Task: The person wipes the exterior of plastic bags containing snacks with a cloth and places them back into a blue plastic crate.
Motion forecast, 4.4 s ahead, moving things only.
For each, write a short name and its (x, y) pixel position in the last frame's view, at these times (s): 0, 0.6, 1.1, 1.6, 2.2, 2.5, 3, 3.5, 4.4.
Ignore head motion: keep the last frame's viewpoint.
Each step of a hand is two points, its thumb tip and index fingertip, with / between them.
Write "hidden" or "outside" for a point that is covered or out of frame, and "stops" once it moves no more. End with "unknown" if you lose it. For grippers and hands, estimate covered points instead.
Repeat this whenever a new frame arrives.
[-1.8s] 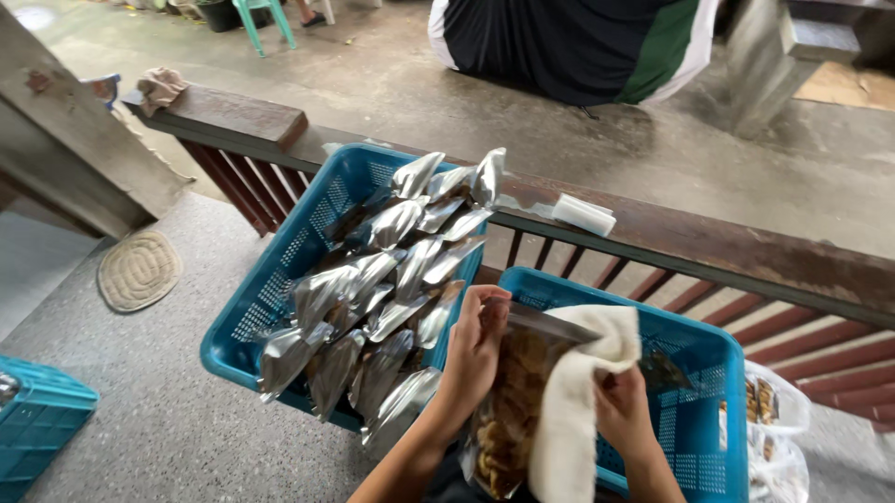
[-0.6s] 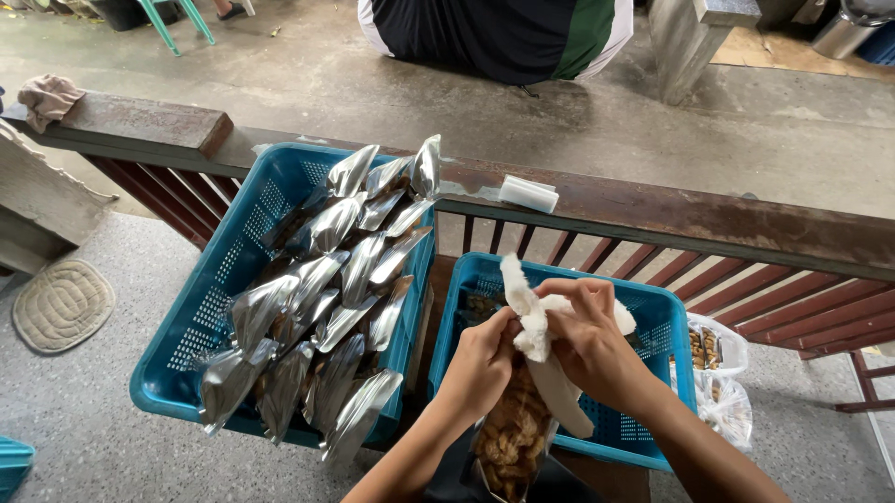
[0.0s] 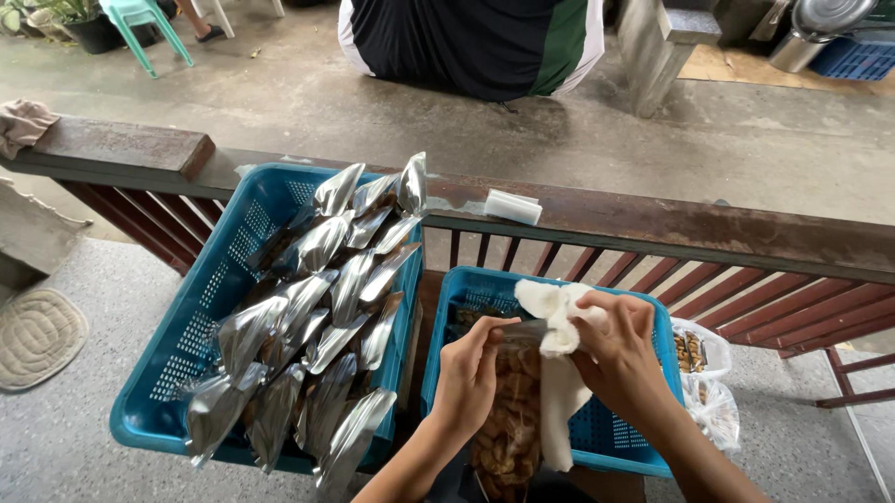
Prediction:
white cloth: (559, 356) (549, 358) (600, 362) (533, 378) (529, 377) (542, 370) (524, 329) (510, 368) (479, 371)
foil-backed snack bag: (509, 412) (504, 409) (520, 403) (494, 418) (490, 414) (488, 394) (496, 324) (490, 338) (452, 308)
left hand: (500, 331)/(515, 322) (493, 328)/(509, 322) (502, 324)/(495, 339) (482, 339)/(490, 340) (478, 323)/(485, 334) (465, 302)/(473, 310) (497, 331)/(493, 287) (484, 374)/(501, 311) (464, 334)/(482, 321)
right hand: (562, 357)/(563, 325) (555, 362)/(551, 328) (607, 320)/(595, 322) (529, 351)/(524, 333) (523, 349)/(518, 324) (557, 337)/(556, 329) (526, 344)/(524, 326) (510, 306)/(506, 267) (468, 336)/(495, 278)

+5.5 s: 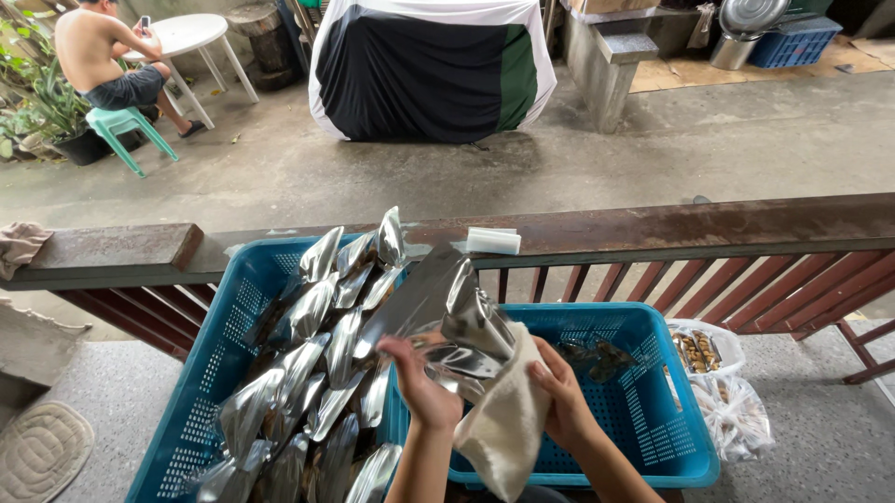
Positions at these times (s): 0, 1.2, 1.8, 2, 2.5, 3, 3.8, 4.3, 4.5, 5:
white cloth: (506, 416) (522, 414) (500, 407) (494, 435) (555, 438) (678, 459) (555, 427) (531, 401) (532, 394) (543, 396)
foil-backed snack bag: (447, 324) (480, 322) (459, 336) (447, 326) (461, 353) (567, 418) (529, 372) (504, 353) (503, 354) (466, 352)
left hand: (379, 352)/(406, 328) (488, 398)/(486, 335) (453, 381)/(489, 355) (449, 382)/(462, 339) (426, 366)/(445, 333) (566, 430)/(569, 376) (519, 354)/(531, 357) (514, 350)/(522, 350) (528, 370)/(531, 362) (517, 365)/(520, 354)
right hand: (529, 369)/(508, 342) (484, 327)/(501, 266) (467, 369)/(486, 298) (467, 387)/(493, 320) (616, 368)/(568, 396) (610, 434)/(571, 377) (542, 384)/(531, 369) (518, 365)/(513, 352) (526, 366)/(529, 354) (547, 406)/(541, 398)

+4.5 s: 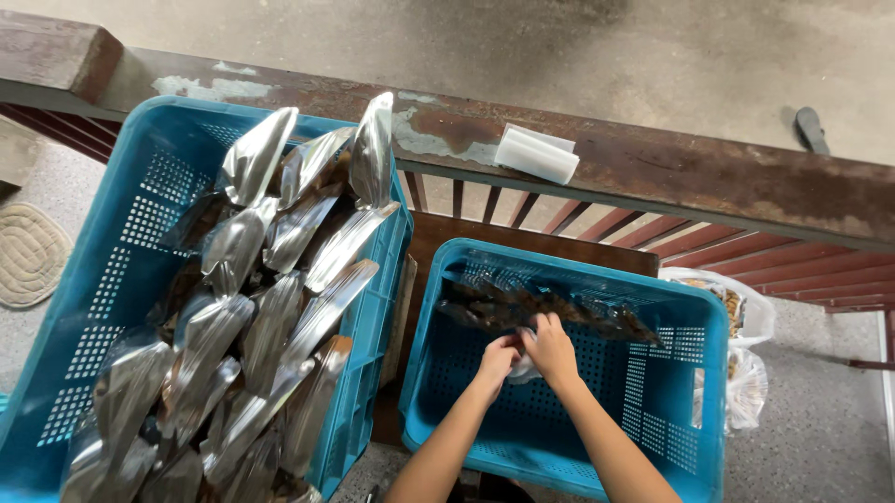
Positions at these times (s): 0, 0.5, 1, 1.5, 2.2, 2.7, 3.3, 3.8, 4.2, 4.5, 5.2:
white cloth: (523, 366) (544, 464) outside outside (304, 479) (482, 480) (534, 496) outside outside outside outside
foil-backed snack bag: (501, 319) (445, 389) hidden hidden hidden hidden hidden hidden hidden hidden hidden
foil-backed snack bag: (129, 384) (129, 384) (129, 384) (129, 384) (40, 438) outside outside outside outside outside outside
left hand: (527, 342)/(533, 330) (520, 432)/(529, 420) outside (95, 482)/(99, 468) outside outside (467, 462)/(463, 449) outside/(482, 486) outside outside outside
right hand: (526, 332)/(533, 317) (543, 460)/(537, 435) (493, 472)/(429, 411) outside (412, 462)/(352, 440) outside/(511, 464) (534, 496)/(529, 459) outside outside outside outside

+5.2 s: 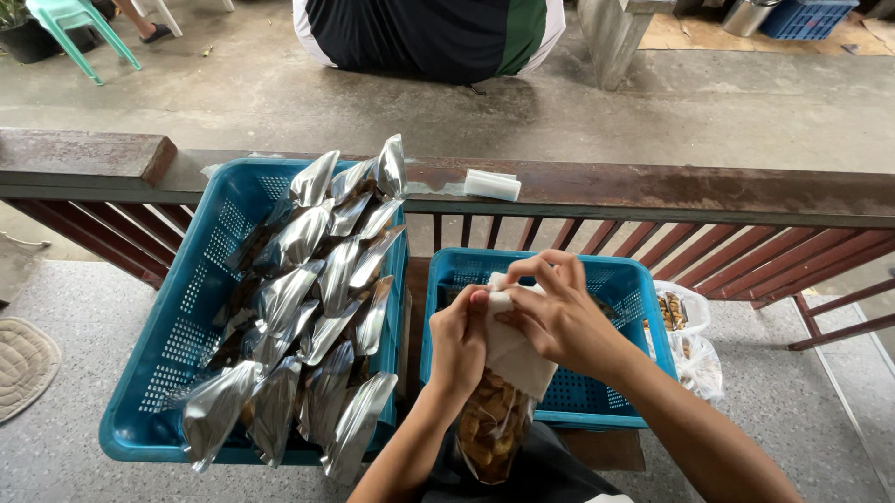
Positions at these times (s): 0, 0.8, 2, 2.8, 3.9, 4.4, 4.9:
white cloth: (517, 349) (550, 343) (583, 350) (557, 275) (533, 335) (516, 340) (520, 367)
foil-backed snack bag: (494, 405) (498, 387) (515, 390) (553, 342) (512, 291) (472, 267) (518, 250)
left hand: (485, 294)/(498, 291) (483, 290)/(500, 295) (500, 305)/(504, 302) (517, 302)/(500, 277) (507, 342)/(524, 284) (457, 306)/(479, 276) (462, 247)/(473, 245)
right hand: (513, 322)/(499, 304) (543, 328)/(551, 307) (574, 327)/(572, 311) (604, 289)/(588, 277) (521, 352)/(558, 299) (501, 358)/(544, 307) (552, 339)/(567, 310)

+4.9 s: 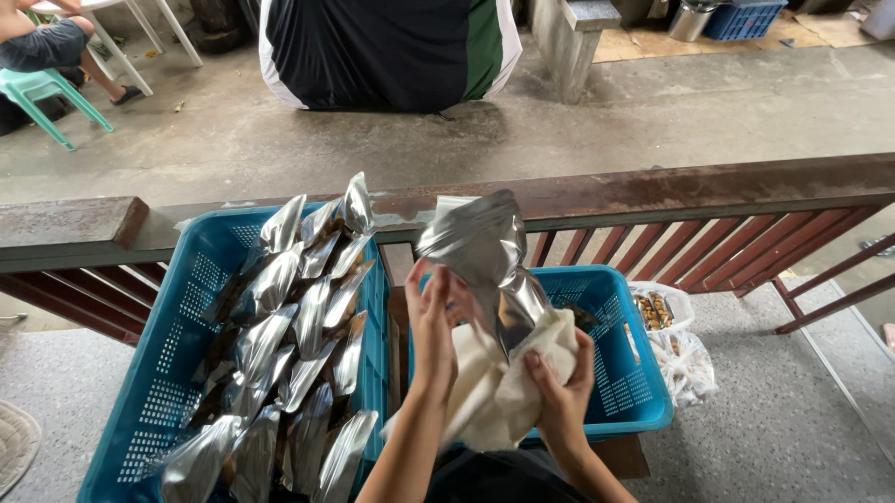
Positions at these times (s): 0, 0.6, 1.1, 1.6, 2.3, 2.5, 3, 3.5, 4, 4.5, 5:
white cloth: (503, 388) (510, 319) (479, 390) (504, 394) (644, 410) (629, 390) (562, 385) (516, 366) (497, 380) (445, 383) (471, 368)
foil-backed snack bag: (487, 272) (485, 323) (446, 302) (456, 305) (524, 377) (538, 357) (535, 347) (507, 329) (479, 334) hidden hidden
foil-backed snack bag: (199, 461) (199, 461) (199, 461) (199, 461) (199, 461) (199, 461) (199, 461) (199, 461) (194, 484) (213, 461) (268, 412)
left hand: (431, 277)/(445, 272) (442, 330)/(489, 294) (417, 333)/(439, 301) (430, 335)/(445, 292) (516, 366)/(540, 334) (526, 357)/(540, 315) (480, 346)/(482, 335) (428, 351)/(435, 338) (253, 414)/(242, 380) outside/(157, 460) (178, 452)/(153, 437)
right hand: (531, 357)/(545, 326) (477, 341)/(492, 284) (466, 387)/(505, 320) (485, 393)/(521, 322) (570, 374)/(536, 318) (593, 340)/(543, 316) (554, 346)/(536, 332) (507, 325)/(501, 311) (504, 355)/(491, 341) (441, 373)/(448, 369) (516, 327)/(502, 316)

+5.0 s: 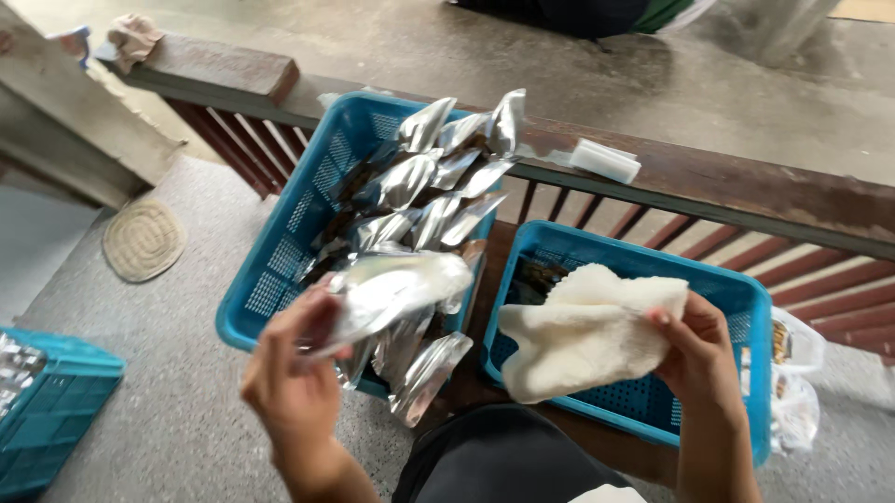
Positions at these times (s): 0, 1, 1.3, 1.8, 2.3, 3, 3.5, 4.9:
white cloth: (587, 333) (732, 408) (788, 359) (736, 322) (695, 308) (710, 328) (725, 374) (693, 356)
foil-backed snack bag: (385, 298) (638, 417) (654, 409) (651, 411) (643, 412) (640, 419) (628, 395) (605, 360)
left hand: (327, 310)/(311, 289) (709, 297)/(708, 297) (711, 306)/(693, 306) (708, 321)/(705, 310) (681, 307)/(686, 314) (667, 316)/(665, 323) (652, 300)/(675, 286) (635, 262)/(637, 276)
right hand: (659, 312)/(644, 294) (732, 348)/(730, 321) (809, 352)/(806, 335) (712, 360)/(754, 313) (711, 362)/(700, 327) (706, 361)/(701, 339) (756, 348)/(743, 333) (716, 338)/(720, 322)

